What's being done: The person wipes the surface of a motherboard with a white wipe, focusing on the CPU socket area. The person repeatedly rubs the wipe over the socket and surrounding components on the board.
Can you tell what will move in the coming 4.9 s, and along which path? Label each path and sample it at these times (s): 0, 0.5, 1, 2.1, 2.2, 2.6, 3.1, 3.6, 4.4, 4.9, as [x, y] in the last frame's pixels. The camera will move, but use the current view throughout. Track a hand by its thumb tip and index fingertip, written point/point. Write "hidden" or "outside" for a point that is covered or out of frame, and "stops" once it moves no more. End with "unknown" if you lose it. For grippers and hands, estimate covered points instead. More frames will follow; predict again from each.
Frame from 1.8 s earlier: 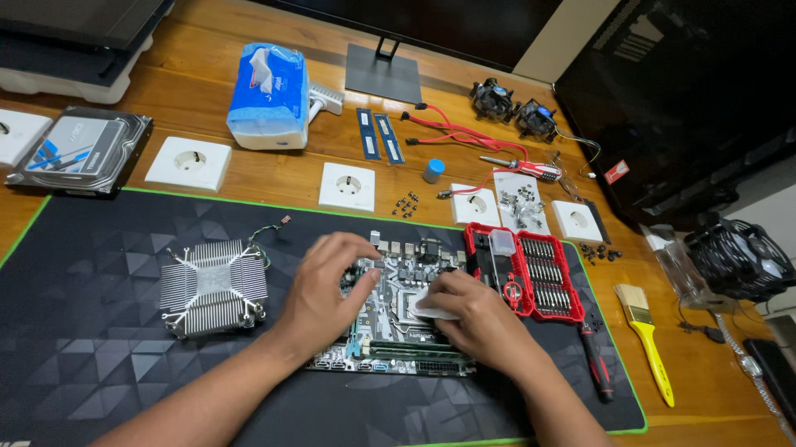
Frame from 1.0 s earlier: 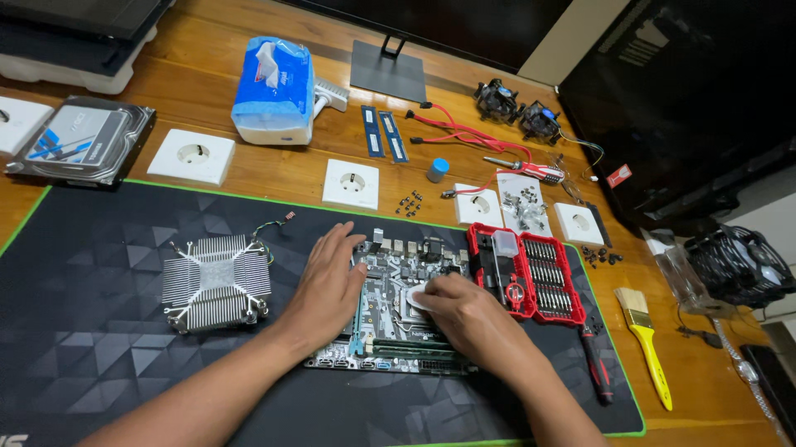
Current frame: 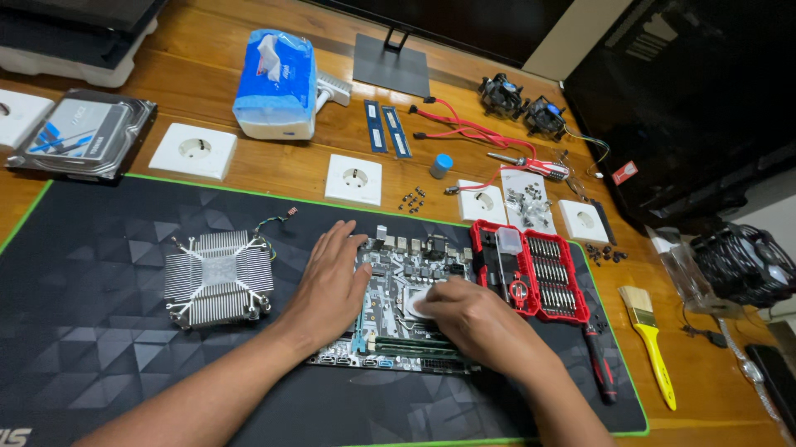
white wipe: [419, 303] [425, 307] [434, 310] [422, 304] [425, 299] [421, 307] [421, 303] [422, 297] [419, 295] [421, 307]
right hand: [433, 312]/[416, 310] [442, 315]/[426, 317] [449, 320]/[433, 315] [435, 306]/[424, 309] [436, 301]/[428, 307] [436, 308]/[420, 311] [433, 303]/[420, 303] [434, 298]/[421, 303] [434, 297]/[421, 302] [432, 310]/[420, 308]

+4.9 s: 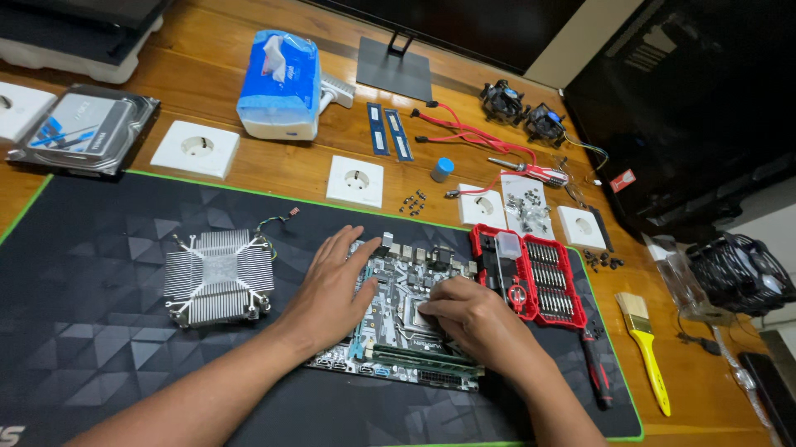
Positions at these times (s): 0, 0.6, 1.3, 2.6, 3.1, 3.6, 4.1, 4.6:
right hand: [433, 313]/[421, 310] [432, 309]/[420, 306] [432, 308]/[418, 305] [440, 311]/[425, 311] [441, 312]/[426, 307] [432, 307]/[417, 306] [431, 325]/[413, 326] [443, 328]/[423, 327]

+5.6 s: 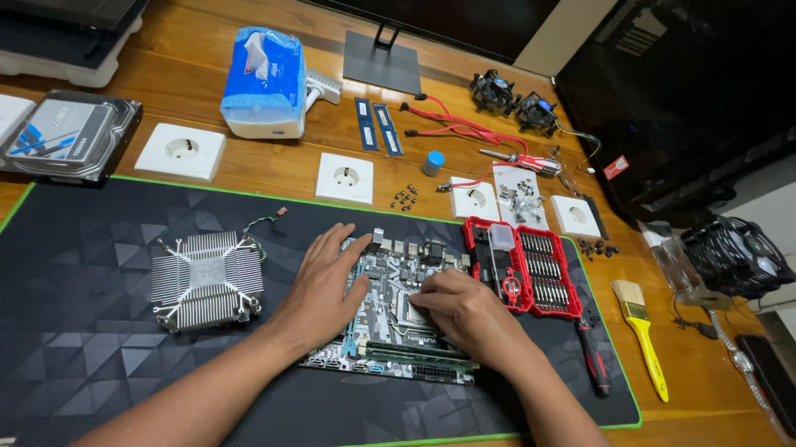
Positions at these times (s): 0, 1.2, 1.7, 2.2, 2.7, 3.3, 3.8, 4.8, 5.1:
white wipe: [414, 299] [416, 308] [415, 303] [414, 308] [412, 311] [459, 294] [464, 293] [426, 297] [425, 294]
right hand: [423, 304]/[409, 298] [431, 309]/[413, 310] [431, 305]/[413, 306] [429, 308]/[410, 309] [427, 314]/[408, 316] [445, 291]/[441, 270] [453, 283]/[448, 269] [436, 323]/[426, 315] [434, 320]/[420, 308]

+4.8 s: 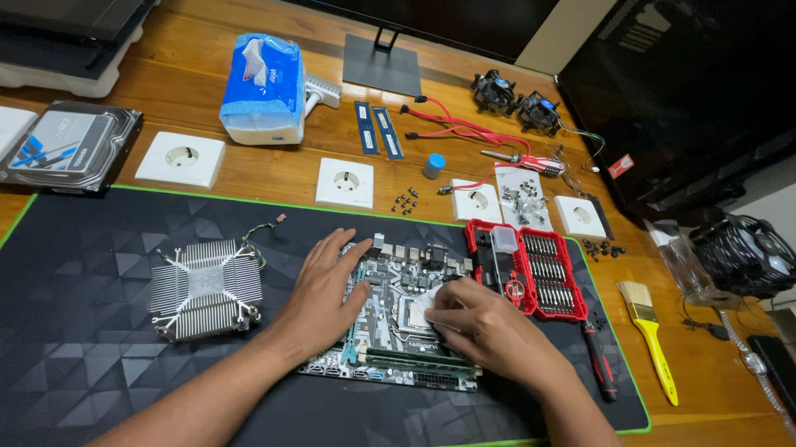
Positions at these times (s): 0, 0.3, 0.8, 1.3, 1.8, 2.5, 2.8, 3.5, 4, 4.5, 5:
right hand: [436, 328]/[427, 320] [434, 325]/[420, 313] [435, 332]/[423, 319] [427, 325]/[414, 310] [432, 323]/[422, 313] [429, 322]/[413, 310] [428, 327]/[414, 318] [432, 326]/[418, 319] [425, 320]/[410, 310] [429, 319]/[411, 309] [435, 321]/[418, 314]

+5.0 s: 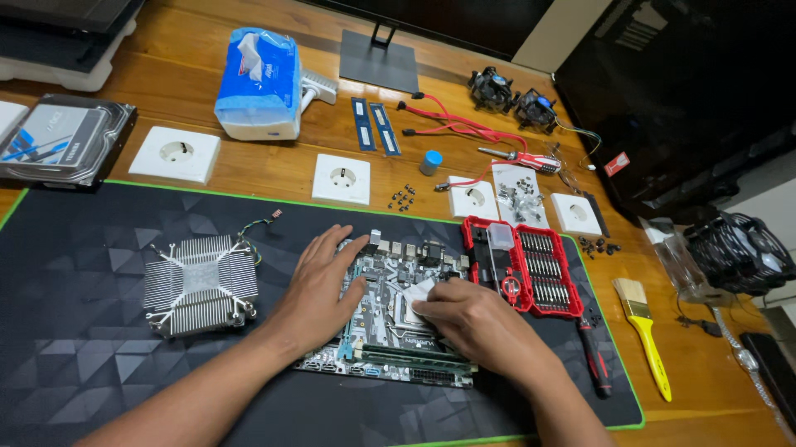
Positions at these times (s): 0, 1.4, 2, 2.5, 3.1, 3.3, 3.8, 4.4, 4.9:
right hand: [431, 318]/[415, 311] [438, 323]/[423, 313] [426, 314]/[415, 307] [422, 327]/[412, 321] [433, 331]/[414, 324] [421, 333]/[409, 325] [426, 321]/[415, 314] [418, 336]/[407, 325] [427, 333]/[410, 324]

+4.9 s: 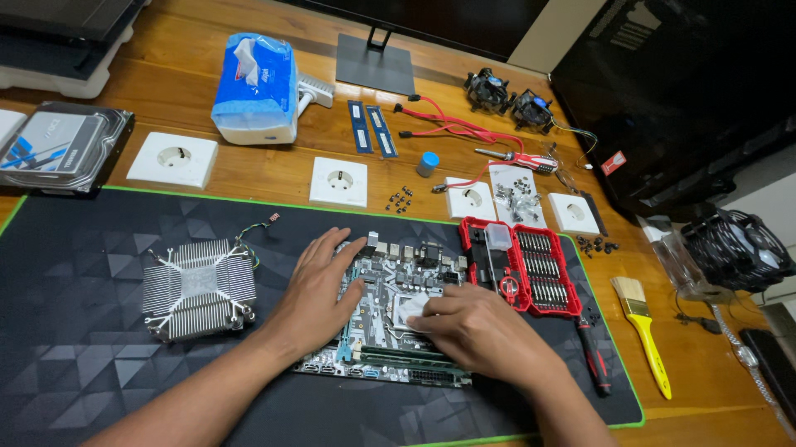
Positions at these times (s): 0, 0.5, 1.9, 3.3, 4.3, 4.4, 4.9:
white wipe: [414, 308] [420, 310] [447, 268] [431, 275] [421, 277] [418, 284] [414, 284]
right hand: [426, 333]/[408, 325] [439, 339]/[424, 331] [457, 287]/[447, 277] [431, 312]/[421, 310] [426, 314]/[410, 317] [423, 322]/[407, 321] [420, 323]/[408, 327]

